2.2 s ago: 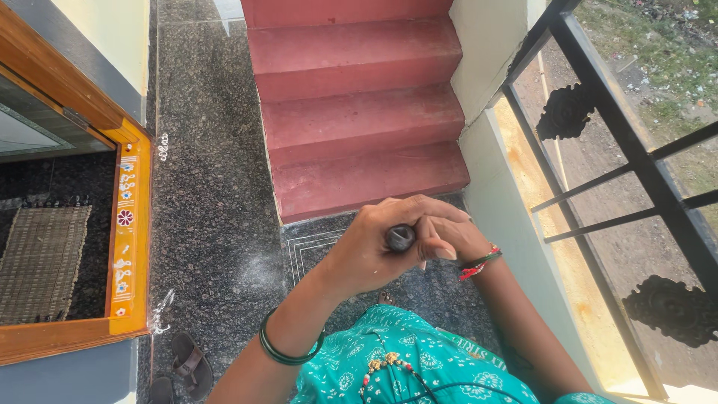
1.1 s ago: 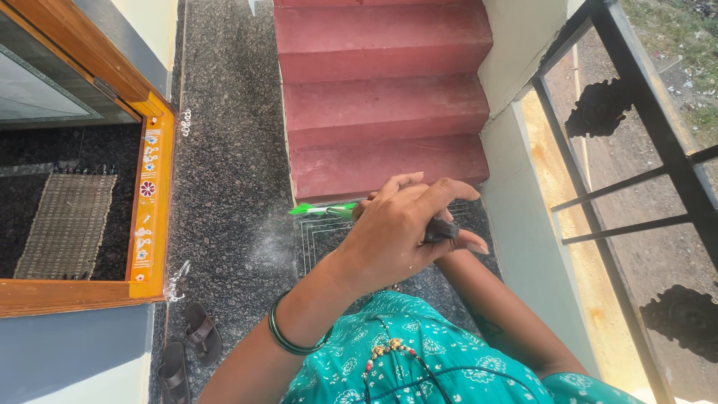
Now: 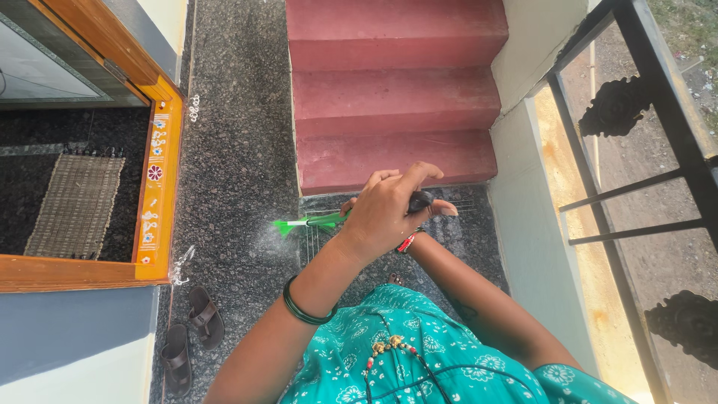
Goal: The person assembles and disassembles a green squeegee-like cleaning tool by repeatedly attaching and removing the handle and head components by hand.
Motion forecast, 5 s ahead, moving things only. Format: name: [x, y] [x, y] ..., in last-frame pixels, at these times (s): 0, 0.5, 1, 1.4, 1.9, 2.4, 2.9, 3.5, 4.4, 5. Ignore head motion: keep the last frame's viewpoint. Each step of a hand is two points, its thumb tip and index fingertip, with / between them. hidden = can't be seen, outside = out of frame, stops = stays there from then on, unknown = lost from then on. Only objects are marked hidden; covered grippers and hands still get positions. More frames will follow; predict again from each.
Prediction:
green long-handled broom: [342, 218] [435, 206] [398, 212] [382, 196] [442, 194] [414, 221] [363, 202] [451, 210] [356, 195] [379, 218]
left hand: [438, 207]/[436, 173] [471, 217]/[471, 191] [439, 220]/[456, 205] [473, 208]/[469, 170] [482, 205]/[489, 168] [440, 205]/[445, 192] [487, 188]/[490, 149] [457, 221]/[454, 200] [379, 182]/[384, 170] [372, 196]/[396, 186]
right hand: [370, 205]/[354, 197] [426, 213]/[424, 195] [407, 216]/[404, 208] [418, 186]/[404, 174] [433, 199]/[431, 180] [397, 213]/[397, 201] [428, 168]/[393, 162] [443, 219]/[446, 201] [328, 223]/[323, 204] [385, 235]/[373, 207]

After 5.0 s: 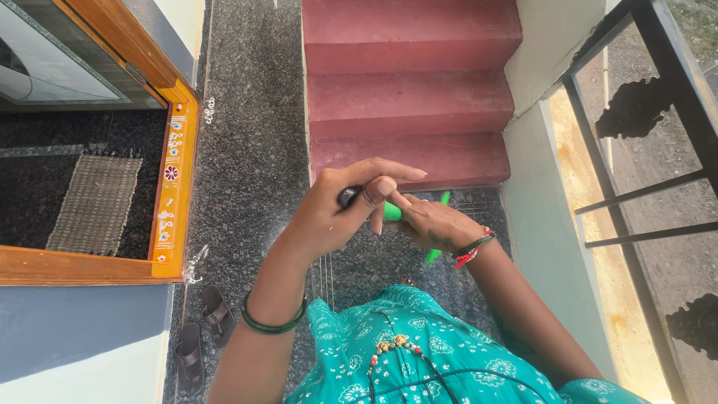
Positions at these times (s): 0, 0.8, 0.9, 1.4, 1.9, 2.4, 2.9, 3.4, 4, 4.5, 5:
green long-handled broom: [395, 212] [326, 226] [315, 225] [318, 233] [365, 223] [308, 194] [345, 233] [340, 241] [331, 222] [352, 232] [292, 202]
left hand: [393, 187]/[416, 178] [330, 197]/[339, 188] [318, 189]/[325, 182] [339, 221]/[354, 180] [346, 193]/[360, 193] [346, 203]/[346, 184] [353, 205]/[358, 185] [354, 209]/[352, 208] [357, 220]/[348, 192] [340, 188]/[345, 191] [395, 229]/[383, 191]
right hand: [399, 230]/[388, 203] [323, 214]/[317, 214] [310, 210]/[299, 208] [330, 216]/[305, 199] [374, 229]/[363, 221] [318, 203]/[307, 193] [360, 233]/[344, 208] [334, 232]/[326, 223] [326, 221]/[316, 198] [349, 232]/[344, 224] [345, 195]/[338, 185]

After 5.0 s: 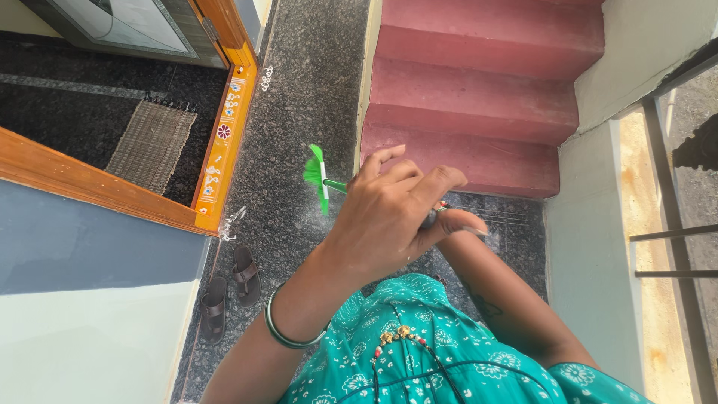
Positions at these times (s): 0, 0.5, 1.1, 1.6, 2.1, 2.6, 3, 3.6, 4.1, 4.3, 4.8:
green long-handled broom: [348, 189] [388, 219] [362, 203] [451, 218] [476, 215] [435, 191] [391, 189] [520, 155] [478, 174] [454, 167] [405, 138]
left hand: [465, 222]/[458, 184] [388, 160]/[396, 171] [474, 234]/[465, 216] [488, 258]/[497, 247] [461, 235]/[464, 221] [448, 193]/[461, 184] [543, 217]/[590, 177] [494, 152]/[511, 142] [489, 156]/[506, 145] [487, 141]/[507, 127] [556, 161]/[610, 102]
right hand: [391, 189]/[384, 178] [391, 237]/[388, 224] [375, 196]/[359, 203] [436, 229]/[430, 214] [453, 228]/[449, 222] [392, 224]/[385, 215] [389, 221]/[373, 212] [463, 175]/[459, 153] [429, 193]/[427, 180] [402, 190]/[400, 177] [369, 178]/[372, 182]

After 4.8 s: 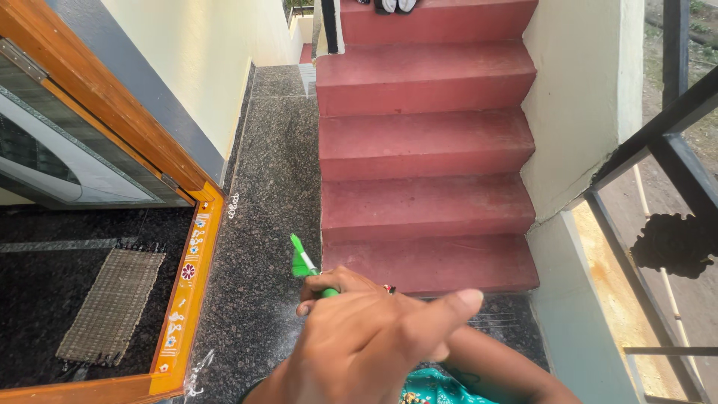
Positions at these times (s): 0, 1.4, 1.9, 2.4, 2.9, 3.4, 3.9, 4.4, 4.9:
green long-handled broom: [321, 285] [297, 253] [399, 228] [425, 219] [352, 223] [303, 247] [398, 255] [350, 266] [363, 278]
left hand: [423, 342]/[450, 294] [377, 226]/[396, 194] [323, 328]/[329, 320] [392, 215]/[394, 203] [331, 223]/[335, 214] [310, 331]/[306, 311] [327, 266]/[352, 266] [386, 262]/[392, 264] [404, 387]/[409, 351]
right hand: [310, 305]/[318, 306] [325, 242]/[297, 269] [361, 257]/[381, 249] [397, 231]/[398, 221] [323, 241]/[324, 235] [281, 289]/[280, 270] [366, 273]/[372, 262] [338, 289]/[338, 290] [338, 323]/[335, 311]

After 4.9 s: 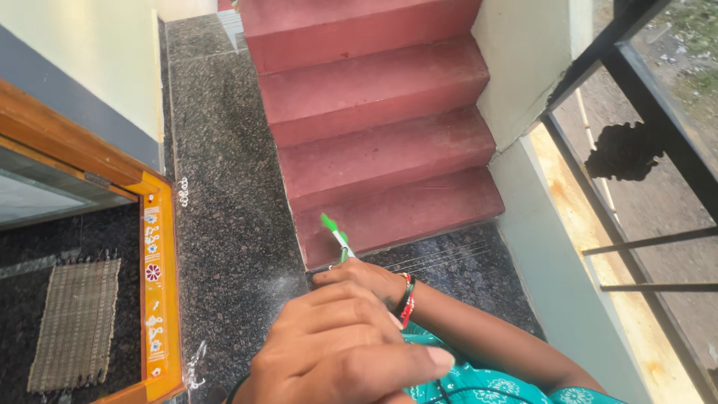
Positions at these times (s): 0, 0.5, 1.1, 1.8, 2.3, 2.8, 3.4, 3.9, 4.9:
green long-handled broom: [347, 258] [467, 266] [457, 286] [394, 304] [358, 333] [452, 288] [374, 300] [364, 338] [411, 297]
left hand: [426, 394]/[423, 346] [453, 287]/[462, 286] [445, 351]/[457, 346] [427, 350]/[442, 341] outside [438, 326]/[456, 318] [415, 332]/[432, 322] outside [404, 319]/[425, 310]
right hand: [328, 305]/[322, 294] [437, 277]/[428, 255] [436, 311]/[429, 295] [377, 321]/[368, 313] [358, 351]/[345, 337] [424, 295]/[418, 277] [371, 314]/[358, 302] [370, 359]/[371, 348] [391, 302]/[378, 296]

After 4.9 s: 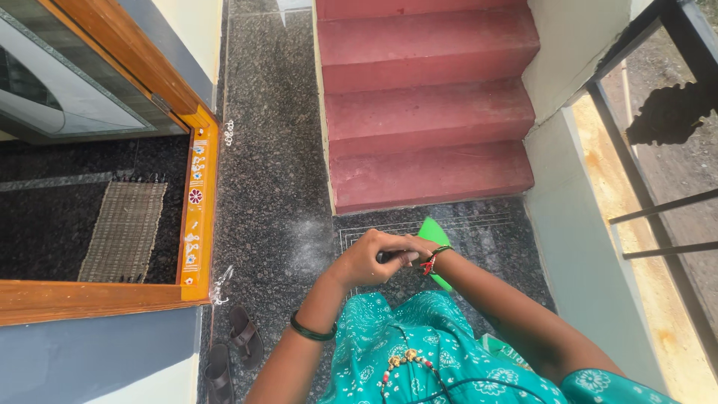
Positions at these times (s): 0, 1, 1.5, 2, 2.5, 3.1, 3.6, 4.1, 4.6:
green long-handled broom: [415, 254] [373, 241] [363, 240] [321, 226] [375, 248] [329, 238] [351, 271] [294, 220] [312, 248]
left hand: [405, 260]/[427, 252] [383, 265]/[400, 251] [383, 255]/[399, 244] [384, 250]/[396, 229] [373, 239]/[384, 229] [351, 241]/[366, 216] [358, 231]/[372, 225] [355, 246]/[361, 224] [318, 185]/[324, 181]
right hand: [395, 265]/[384, 258] [376, 249]/[363, 229] [355, 239]/[339, 240] [356, 213]/[338, 216] [363, 241]/[353, 236] [347, 236]/[335, 218] [343, 257]/[331, 246] [346, 194]/[333, 194] [319, 226]/[308, 221]

